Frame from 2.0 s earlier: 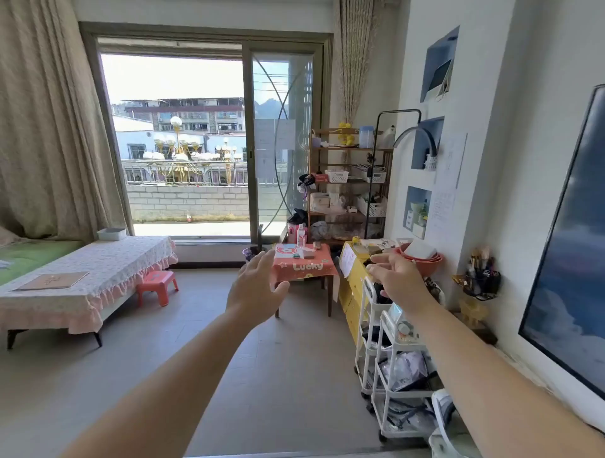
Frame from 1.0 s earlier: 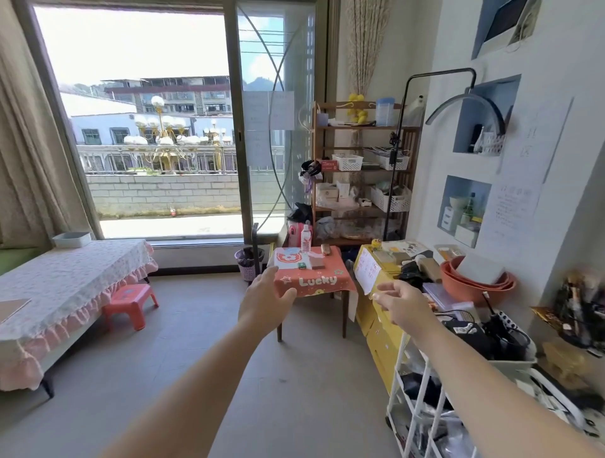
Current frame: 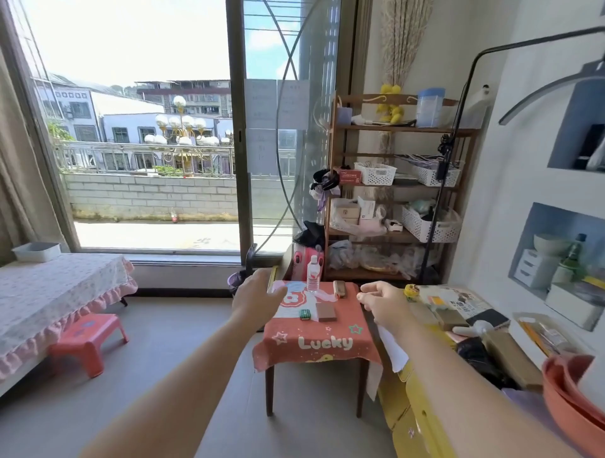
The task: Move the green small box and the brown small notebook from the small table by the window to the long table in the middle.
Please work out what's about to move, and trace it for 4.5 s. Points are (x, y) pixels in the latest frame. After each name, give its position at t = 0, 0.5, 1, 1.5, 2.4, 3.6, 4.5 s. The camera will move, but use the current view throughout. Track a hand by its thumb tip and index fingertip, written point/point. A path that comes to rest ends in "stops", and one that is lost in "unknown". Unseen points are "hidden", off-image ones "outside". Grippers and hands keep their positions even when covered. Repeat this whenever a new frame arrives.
small green striped box: (304, 314) (304, 314) (304, 314) (304, 314) (304, 314) (303, 312) (272, 260)
small brown notebook: (325, 311) (325, 311) (325, 311) (325, 311) (325, 311) (323, 310) (291, 255)
left hand: (282, 284)/(271, 274) (285, 267)/(277, 263) (301, 263)/(294, 262) (300, 272)/(294, 273) (303, 300)/(297, 305) (307, 310)/(300, 312) (276, 258)/(269, 259)
right hand: (358, 291)/(358, 289) (341, 272)/(342, 272) (341, 267)/(342, 266) (334, 273)/(335, 274) (324, 305)/(335, 305) (322, 309)/(330, 309) (291, 253)/(294, 252)

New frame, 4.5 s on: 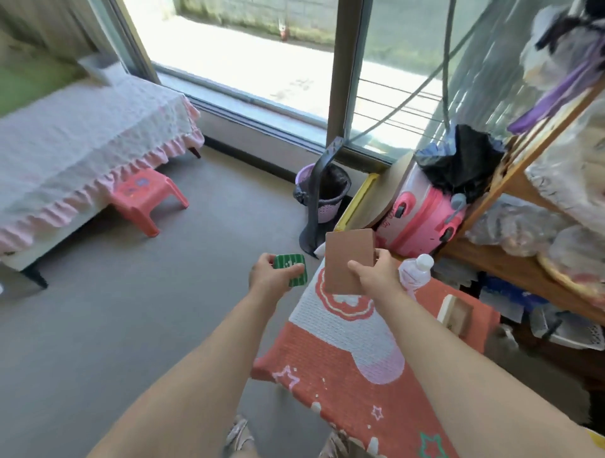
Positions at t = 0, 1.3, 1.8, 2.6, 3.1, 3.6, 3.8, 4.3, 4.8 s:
small green striped box: (290, 270) outside outside outside outside outside outside outside outside
small brown notebook: (349, 262) outside outside outside outside outside outside outside (10, 131)
left hand: (302, 266)/(285, 262) outside outside outside outside outside outside outside outside
right hand: (349, 261)/(364, 250) outside/(1, 149) outside outside outside outside outside outside (17, 134)/(21, 131)

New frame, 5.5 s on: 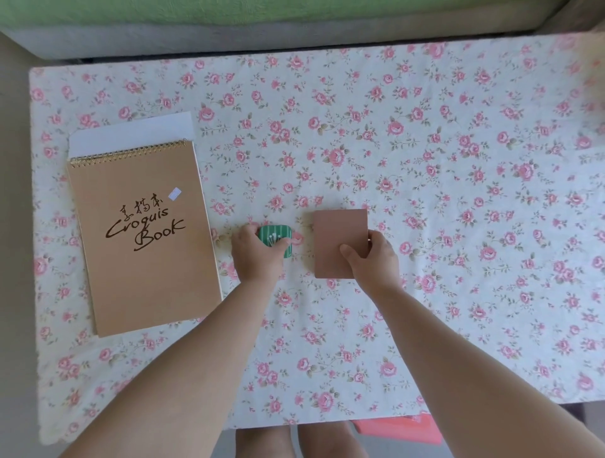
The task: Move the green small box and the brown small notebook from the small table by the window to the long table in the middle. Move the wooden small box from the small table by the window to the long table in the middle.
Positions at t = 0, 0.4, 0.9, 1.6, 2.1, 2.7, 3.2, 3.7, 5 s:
left hand: (288, 236)/(263, 231) (288, 238)/(265, 238) (282, 242)/(258, 246) (279, 245)/(228, 209) (346, 387)/(275, 253) unknown
right hand: (345, 244)/(360, 233) (345, 246)/(366, 236) (354, 249)/(373, 229) (401, 244)/(431, 207) outside unknown

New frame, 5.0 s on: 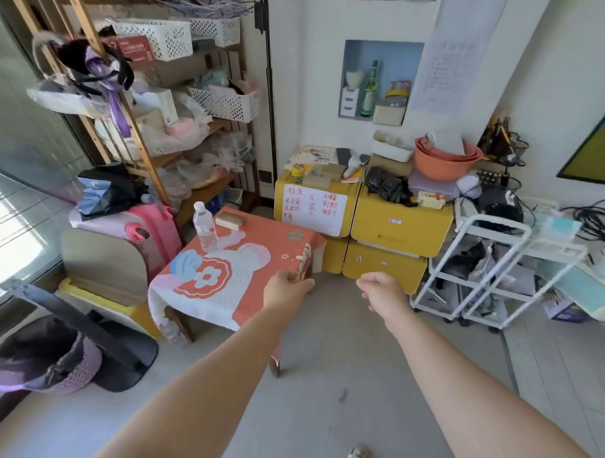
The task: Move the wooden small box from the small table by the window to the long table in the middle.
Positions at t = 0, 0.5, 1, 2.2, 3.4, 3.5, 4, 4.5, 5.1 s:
small wood-colored box with red loop: (230, 221) (230, 221) (230, 221) (230, 221) (234, 221) (235, 218) (236, 185) (237, 177) (237, 242)
left hand: (310, 281)/(301, 276) (328, 215)/(315, 218) (295, 171)/(290, 175) (246, 189)/(238, 198) (234, 219)/(232, 225) (234, 216)/(233, 221) (237, 184)/(233, 191) (239, 175)/(236, 183) (244, 238)/(244, 245)
right hand: (359, 280)/(358, 276) (366, 213)/(364, 213) (327, 168)/(326, 170) (257, 181)/(256, 184) (236, 217)/(234, 218) (238, 214)/(235, 214) (239, 180)/(234, 181) (240, 170)/(230, 171) (242, 234)/(224, 240)

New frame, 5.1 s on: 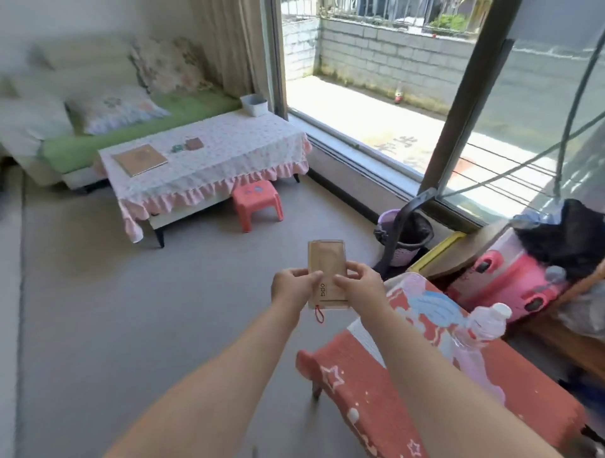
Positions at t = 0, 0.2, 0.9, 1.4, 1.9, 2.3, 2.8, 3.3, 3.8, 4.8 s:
small wood-colored box with red loop: (327, 273) (261, 260) (153, 228) (165, 166) (159, 144) (152, 119) (170, 100) (191, 88) (190, 89) (207, 133)
left hand: (322, 275)/(315, 274) (255, 260)/(249, 261) (146, 230)/(145, 232) (161, 168)/(162, 172) (158, 147)/(156, 148) (151, 122)/(150, 122) (169, 101)/(169, 102) (190, 88)/(190, 94) (189, 90)/(189, 93) (204, 132)/(204, 135)
right hand: (335, 280)/(340, 265) (269, 262)/(277, 249) (161, 229)/(167, 218) (171, 165)/(176, 159) (166, 146)/(168, 143) (158, 121)/(162, 119) (175, 102)/(178, 101) (195, 88)/(197, 88) (194, 90)/(196, 91) (209, 131)/(211, 132)

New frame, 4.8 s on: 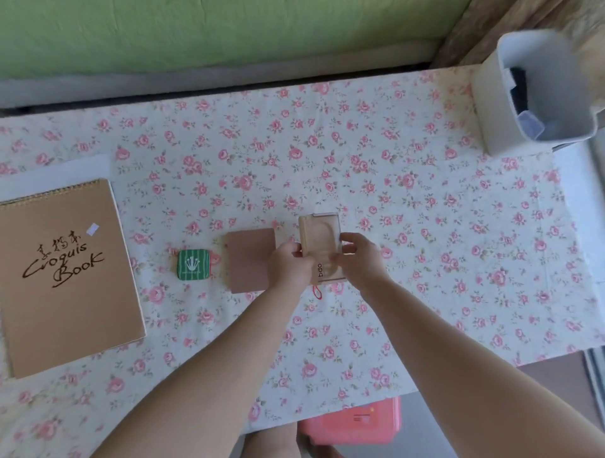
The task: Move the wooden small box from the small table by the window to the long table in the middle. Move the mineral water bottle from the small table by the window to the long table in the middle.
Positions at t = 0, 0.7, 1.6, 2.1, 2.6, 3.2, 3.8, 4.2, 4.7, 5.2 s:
small wood-colored box with red loop: (321, 247) (322, 250) (320, 286) (320, 286) (320, 286) hidden hidden hidden hidden hidden
left hand: (315, 254)/(312, 253) (316, 256)/(300, 246) (373, 289)/(348, 256) outside unknown
right hand: (332, 254)/(337, 235) (337, 254)/(346, 232) (440, 343)/(453, 297) outside unknown

